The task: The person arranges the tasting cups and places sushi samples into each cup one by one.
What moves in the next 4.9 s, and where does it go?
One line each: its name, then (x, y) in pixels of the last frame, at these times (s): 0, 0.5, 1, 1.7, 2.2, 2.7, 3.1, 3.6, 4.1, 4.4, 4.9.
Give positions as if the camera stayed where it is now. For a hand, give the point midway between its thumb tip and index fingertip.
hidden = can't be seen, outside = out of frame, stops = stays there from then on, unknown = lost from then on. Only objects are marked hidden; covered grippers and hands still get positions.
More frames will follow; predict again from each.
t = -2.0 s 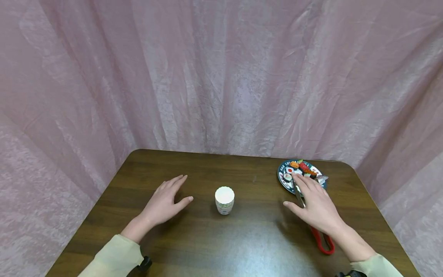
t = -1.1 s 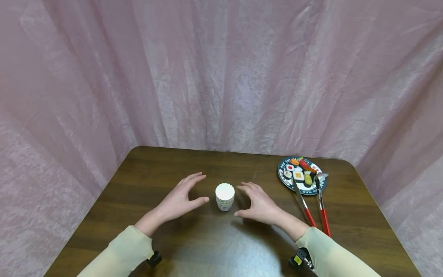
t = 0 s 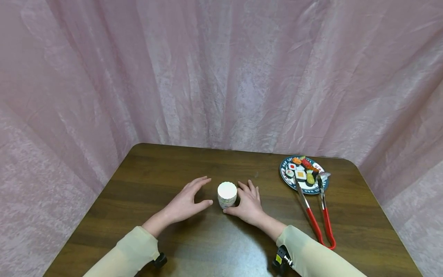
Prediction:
white patterned paper cup: (227, 192) (227, 192) (232, 194) (232, 194) (233, 195) (234, 194) (232, 182) (205, 161) (194, 157) stops
left hand: (210, 189) (221, 192) (228, 193) (230, 193) (230, 193) (231, 192) (228, 181) (202, 160) (191, 156) stops

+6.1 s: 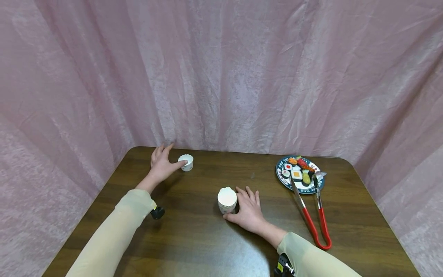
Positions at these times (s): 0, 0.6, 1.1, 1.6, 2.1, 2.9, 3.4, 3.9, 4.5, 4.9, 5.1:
green paper cup: (227, 199) (227, 199) (227, 199) (227, 199) (227, 199) (227, 199) (227, 198) (228, 197) (219, 181) (210, 163) (207, 156)
left hand: (178, 152) (192, 152) (205, 159) (219, 182) (227, 196) (227, 199) (226, 198) (226, 196) (219, 180) (209, 162) (206, 154)

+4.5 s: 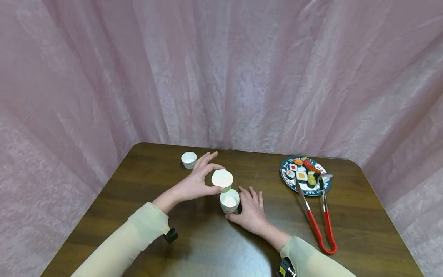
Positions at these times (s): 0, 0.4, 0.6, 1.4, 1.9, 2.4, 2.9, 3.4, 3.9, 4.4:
green paper cup: (222, 180) (213, 161) (210, 154) (214, 160) stops
left hand: (222, 179) (212, 160) (209, 153) (212, 156) (210, 159) (209, 157) (210, 147) (219, 153) (224, 176) (226, 193)

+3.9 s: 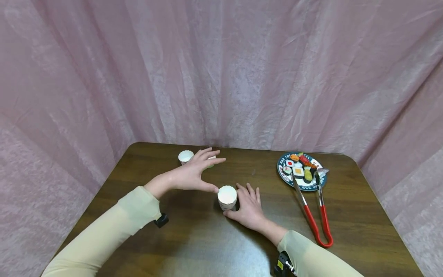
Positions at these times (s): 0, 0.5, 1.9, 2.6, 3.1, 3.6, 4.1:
white printed paper cup: (227, 196) (227, 196) (227, 196) (227, 196) (226, 189) (220, 165) (226, 151)
left hand: (221, 174) (223, 191) (225, 194) (224, 194) (223, 187) (217, 164) (224, 150)

